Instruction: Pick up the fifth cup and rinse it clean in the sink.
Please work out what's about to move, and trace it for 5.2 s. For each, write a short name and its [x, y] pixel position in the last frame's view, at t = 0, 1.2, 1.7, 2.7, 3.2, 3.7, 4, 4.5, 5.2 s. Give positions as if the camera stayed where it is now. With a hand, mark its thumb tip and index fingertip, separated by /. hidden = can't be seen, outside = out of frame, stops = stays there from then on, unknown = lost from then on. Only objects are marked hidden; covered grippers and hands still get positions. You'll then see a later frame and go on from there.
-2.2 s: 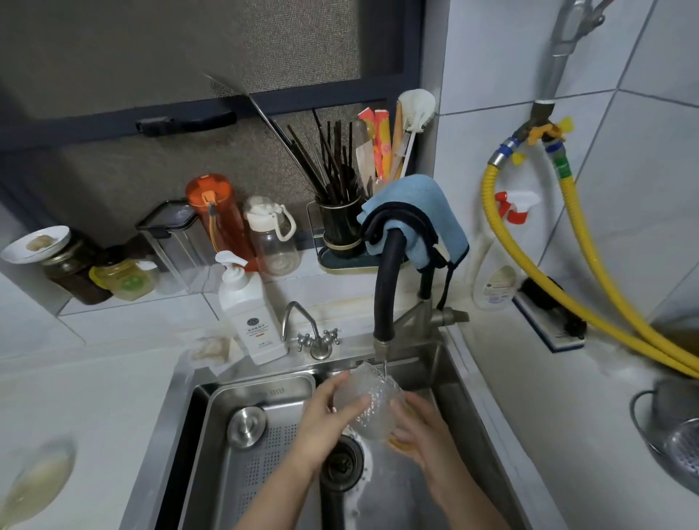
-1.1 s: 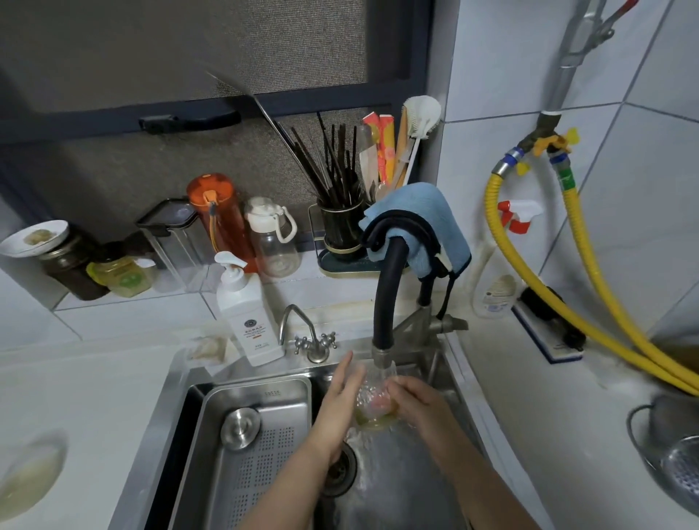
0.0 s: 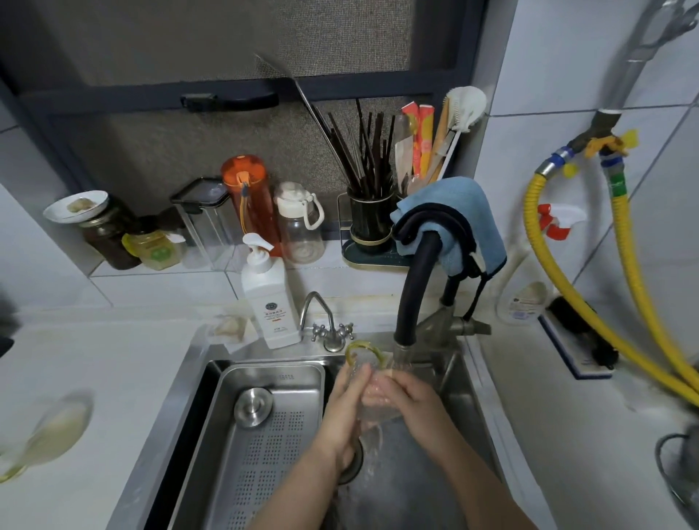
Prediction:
textured glass cup with gold handle: [374, 390] [386, 379] [381, 388] [385, 385] [402, 388] [370, 396] [369, 400] [374, 391] [364, 398]
left hand: [376, 367]/[372, 360] [367, 344]/[377, 361] [371, 351]/[380, 370] [382, 361]/[377, 354] [397, 363]/[385, 354] [379, 365]/[378, 358] [376, 363]/[380, 367] [378, 363]/[381, 371] [364, 386]/[340, 357]
right hand: [376, 380]/[363, 382] [364, 394]/[358, 397] [361, 408]/[357, 401] [388, 380]/[377, 376] [403, 380]/[393, 387] [368, 377]/[355, 363] [363, 373]/[352, 356] [363, 398]/[352, 380] [385, 392]/[375, 387]

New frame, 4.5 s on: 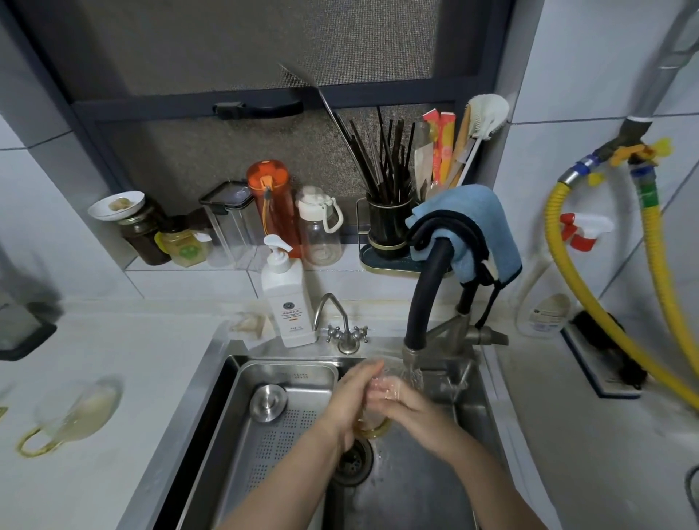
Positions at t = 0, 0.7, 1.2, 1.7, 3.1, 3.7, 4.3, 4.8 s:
textured glass cup with gold handle: [383, 393] [373, 400] [422, 397] [401, 387] [392, 388] [404, 400] [392, 416] [405, 401]
left hand: [389, 366]/[391, 374] [373, 388]/[352, 359] [419, 363]/[422, 366] [405, 366]/[385, 349] [379, 358]/[384, 375] [381, 368]/[395, 375] [396, 414]/[385, 384] [414, 398]/[401, 375]
right hand: [372, 400]/[362, 381] [395, 396]/[385, 390] [434, 386]/[421, 391] [406, 364]/[393, 368] [368, 409]/[361, 381] [410, 393]/[412, 372] [394, 412]/[402, 383] [407, 400]/[406, 378]

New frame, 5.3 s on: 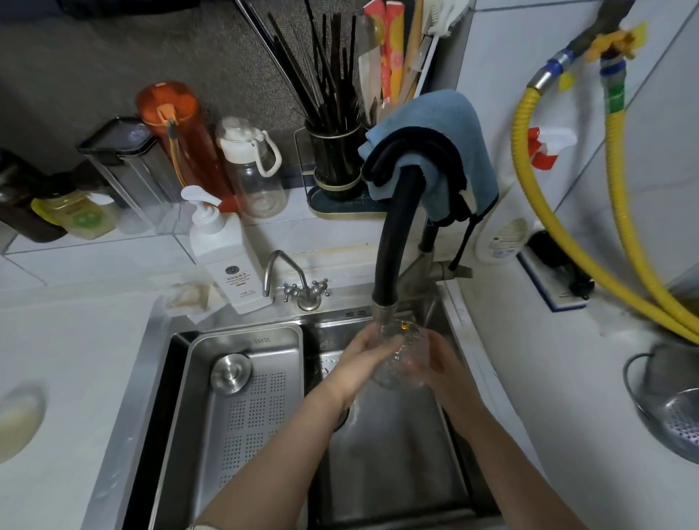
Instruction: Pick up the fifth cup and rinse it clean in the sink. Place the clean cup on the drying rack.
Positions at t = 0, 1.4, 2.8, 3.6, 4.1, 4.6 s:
textured glass cup with gold handle: [400, 354] [353, 350] [390, 349] [363, 399] [356, 427] [208, 494]
left hand: [399, 343]/[397, 337] [346, 337]/[337, 319] [390, 330]/[379, 318] [359, 409]/[344, 381] [336, 451]/[330, 420] outside
right hand: [395, 357]/[405, 331] [351, 337]/[354, 322] [442, 295]/[454, 275] [363, 407]/[367, 390] [364, 457]/[367, 444] outside/[200, 498]

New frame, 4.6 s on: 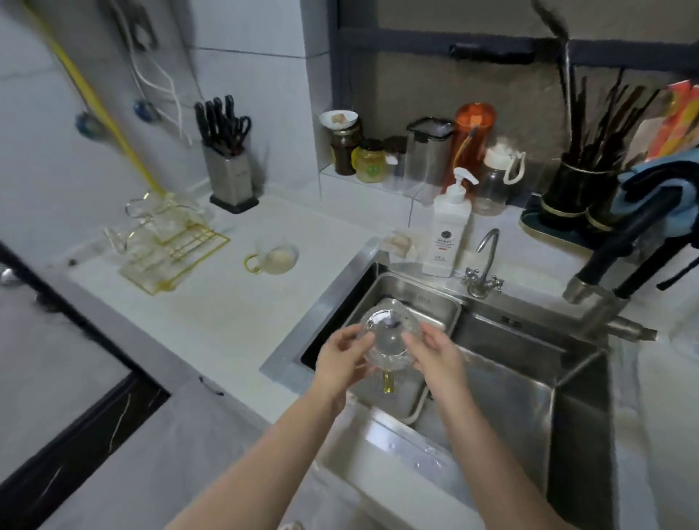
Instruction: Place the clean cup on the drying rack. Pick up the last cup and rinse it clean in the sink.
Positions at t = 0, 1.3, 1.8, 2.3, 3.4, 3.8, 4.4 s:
textured glass cup with gold handle: [389, 337] [146, 250] [172, 228] [184, 238] [179, 242] stops
left hand: [376, 335]/[368, 331] [109, 247]/[108, 250] [142, 220]/[140, 219] [152, 220]/[151, 228] [199, 232]/[203, 232] [245, 249]/[245, 240] [250, 257]/[252, 241]
right hand: [402, 332]/[410, 318] [128, 234]/[140, 227] [168, 211]/[162, 209] [181, 222]/[183, 220] [221, 232]/[224, 225] [268, 251]/[286, 240] [266, 264]/[282, 250]

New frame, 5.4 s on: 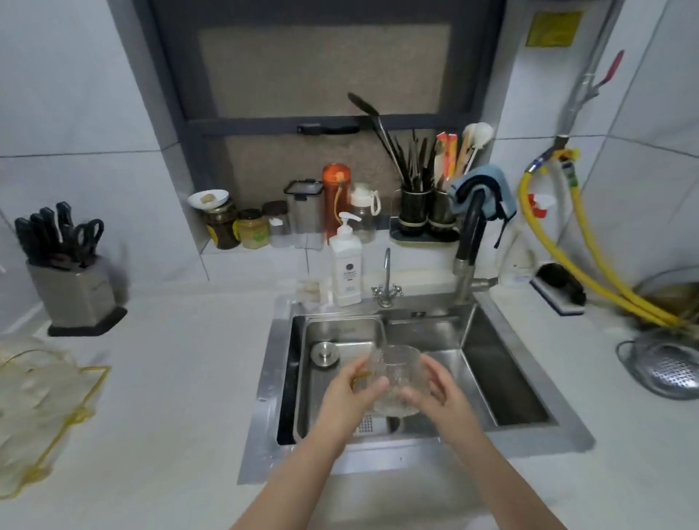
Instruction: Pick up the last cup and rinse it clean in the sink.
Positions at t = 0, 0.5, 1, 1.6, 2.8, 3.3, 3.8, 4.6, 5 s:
textured glass cup with gold handle: [395, 380] [476, 349] [468, 339] [452, 336] [457, 301] [456, 302] [455, 304] [447, 311] [451, 311]
left hand: [389, 381]/[376, 354] [484, 351]/[447, 336] [469, 325]/[428, 312] [448, 312]/[422, 315] [438, 307]/[440, 308] [437, 308]/[437, 308] [437, 308]/[436, 310] [436, 313]/[427, 313] [438, 311]/[430, 309]
right hand: [396, 391]/[415, 351] [480, 359]/[486, 344] [481, 327]/[476, 326] [465, 320]/[464, 329] [488, 283]/[492, 288] [494, 281]/[491, 284] [508, 266]/[498, 285] [447, 323]/[450, 298] [448, 318]/[451, 305]

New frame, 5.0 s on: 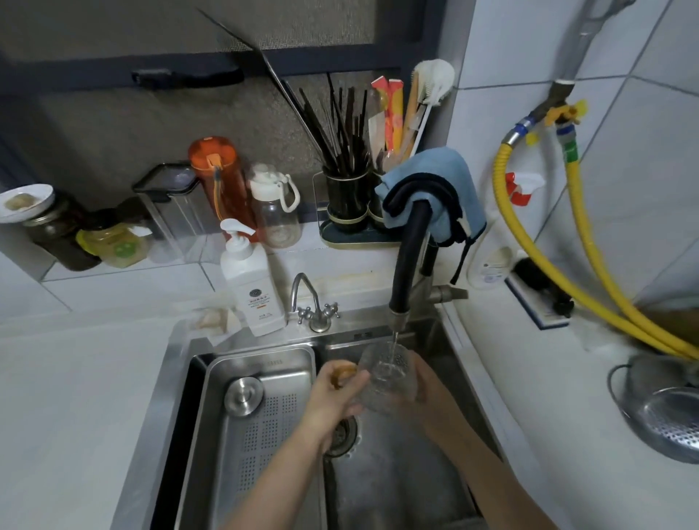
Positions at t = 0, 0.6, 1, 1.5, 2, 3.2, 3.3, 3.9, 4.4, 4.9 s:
textured glass cup with gold handle: [387, 375] [394, 356] [399, 362] [391, 386] [372, 379] [373, 345] [374, 347] [381, 352] [373, 359] [372, 359]
left hand: [368, 375]/[358, 369] [374, 351]/[362, 338] [377, 359]/[368, 344] [370, 379]/[360, 364] [359, 360]/[337, 351] [386, 336]/[357, 306] [387, 337]/[356, 311] [386, 334]/[365, 318] [373, 336]/[358, 326] [367, 333]/[358, 325]
right hand: [380, 396]/[389, 361] [387, 371]/[395, 341] [393, 374]/[400, 349] [385, 405]/[396, 371] [364, 394]/[377, 366] [388, 340]/[379, 342] [387, 332]/[374, 335] [388, 337]/[376, 346] [373, 340]/[359, 340] [368, 350]/[354, 371]

